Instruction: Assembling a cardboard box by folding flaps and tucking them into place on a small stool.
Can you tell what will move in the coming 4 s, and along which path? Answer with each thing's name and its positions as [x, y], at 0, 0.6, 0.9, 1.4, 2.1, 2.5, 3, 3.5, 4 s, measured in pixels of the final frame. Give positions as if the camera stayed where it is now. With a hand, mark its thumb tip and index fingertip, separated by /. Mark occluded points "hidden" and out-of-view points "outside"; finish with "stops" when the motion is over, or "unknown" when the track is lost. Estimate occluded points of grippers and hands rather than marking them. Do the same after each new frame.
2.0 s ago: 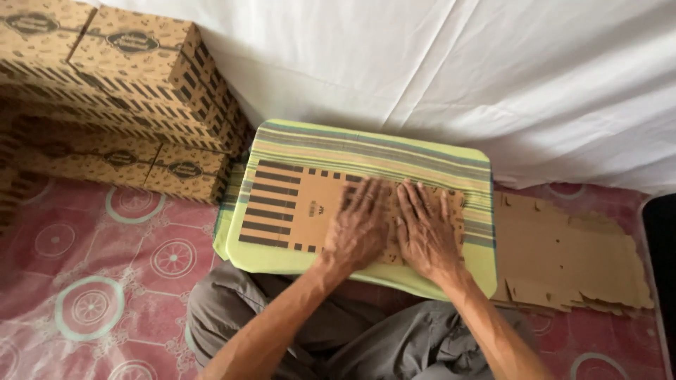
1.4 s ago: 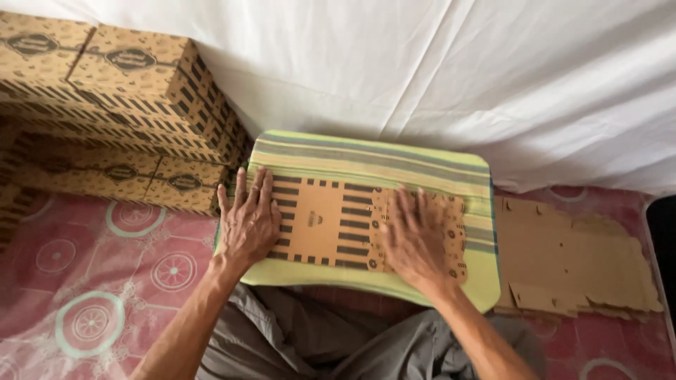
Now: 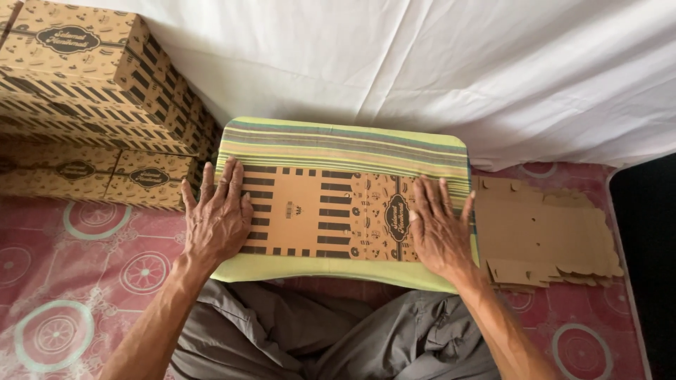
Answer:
left hand: [244, 199]/[239, 166] [241, 199]/[237, 166] [241, 200]/[234, 166] [352, 247]/[343, 208] [332, 236]/[317, 202] [256, 213]/[236, 183] [343, 216]/[330, 181] [291, 195]/[278, 165] [236, 179]/[224, 151]
right hand: [415, 212]/[418, 180] [374, 206]/[387, 166] [350, 227]/[363, 175] [359, 220]/[353, 186] [359, 219]/[353, 185] [360, 217]/[351, 186] [362, 219]/[348, 191] stops

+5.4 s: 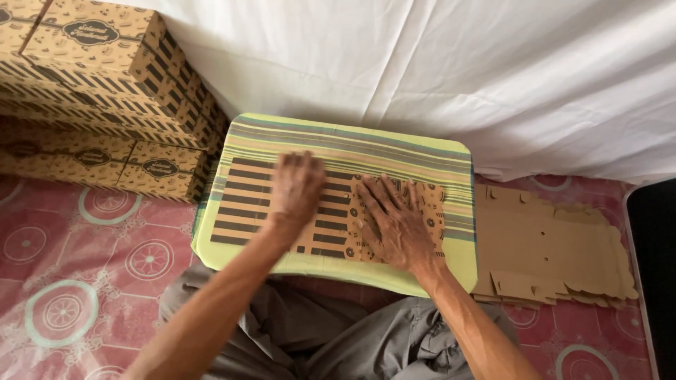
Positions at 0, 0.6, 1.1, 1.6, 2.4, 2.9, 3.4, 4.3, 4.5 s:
left hand: [310, 176]/[313, 166] [288, 168]/[291, 166] [268, 218]/[254, 178] [226, 236]/[228, 239] [357, 264]/[356, 250] [250, 245]/[242, 253] [224, 211]/[213, 201] [350, 209]/[346, 176] [344, 209]/[340, 176]
right hand: [360, 221]/[359, 187] [359, 222]/[358, 186] [351, 231]/[352, 190] [353, 229]/[352, 190] [353, 235]/[354, 192] [352, 232]/[350, 192] [351, 232]/[352, 191] [431, 228]/[434, 195] [419, 237]/[412, 211]

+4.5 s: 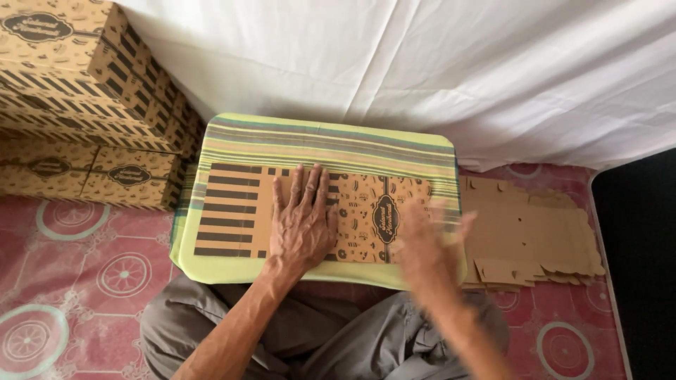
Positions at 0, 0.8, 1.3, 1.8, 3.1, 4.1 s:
left hand: [333, 209]/[327, 174] [332, 208]/[327, 173] [332, 205]/[330, 173] [332, 206]/[331, 177] [329, 210]/[334, 178] [364, 210]/[363, 179]
right hand: [410, 232]/[403, 207] [332, 260]/[333, 263] [397, 262]/[395, 265] [442, 259]/[445, 260] [362, 208]/[360, 187] [376, 210]/[373, 179]

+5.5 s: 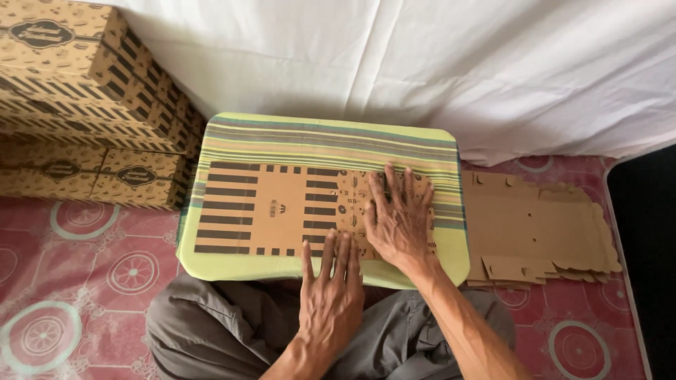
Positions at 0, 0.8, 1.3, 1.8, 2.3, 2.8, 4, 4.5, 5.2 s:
left hand: [354, 281]/[352, 243] [236, 192]/[222, 165] [346, 216]/[330, 182] [334, 233]/[328, 198] [270, 202]/[261, 167] [237, 200]/[211, 168] [369, 219]/[353, 181] [373, 259]/[353, 222] [373, 307]/[354, 260]
right hand: [366, 204]/[372, 171] [348, 209]/[347, 177] [354, 212]/[347, 179] [348, 216]/[349, 180] [358, 216]/[365, 180] [371, 220]/[384, 183] [385, 217]/[393, 181] stops

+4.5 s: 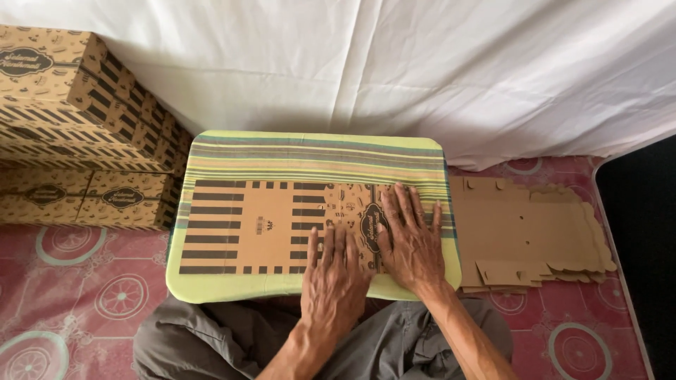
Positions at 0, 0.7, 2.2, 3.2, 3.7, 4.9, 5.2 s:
left hand: [371, 272]/[348, 235] [372, 320]/[350, 273] [292, 208]/[286, 176] [251, 199]/[231, 170] [241, 203]/[230, 170] [238, 202]/[226, 170] [273, 213]/[265, 177]
right hand: [381, 229]/[386, 190] [380, 230]/[384, 192] [366, 237]/[368, 199] [408, 230]/[423, 197] [247, 241]/[250, 209] [338, 221]/[342, 185] [346, 217]/[342, 185]

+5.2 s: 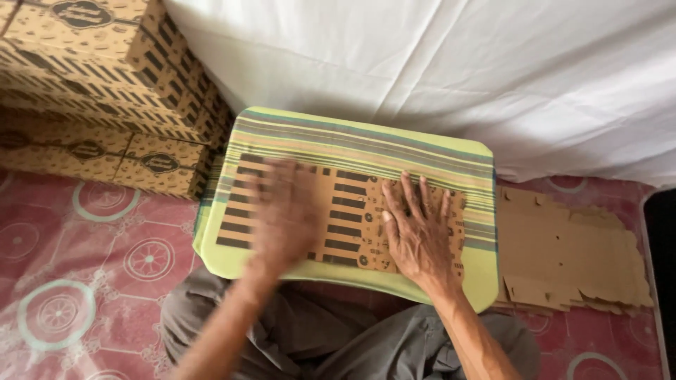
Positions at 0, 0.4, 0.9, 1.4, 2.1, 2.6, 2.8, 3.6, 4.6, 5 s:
left hand: [310, 203]/[307, 165] [358, 236]/[353, 197] [288, 247]/[289, 207] [349, 210]/[338, 178] [343, 261]/[333, 224] [342, 279]/[340, 237] [337, 282]/[316, 238] [325, 254]/[327, 228] [275, 221]/[243, 183] [366, 219]/[357, 184]
right hand: [385, 216]/[384, 183] [386, 217]/[382, 185] [376, 222]/[380, 184] [365, 233]/[373, 190] [371, 229]/[380, 185] [375, 223]/[377, 187] [368, 231]/[380, 188] [365, 237]/[376, 188] [381, 224]/[379, 192] [382, 223]/[375, 191]

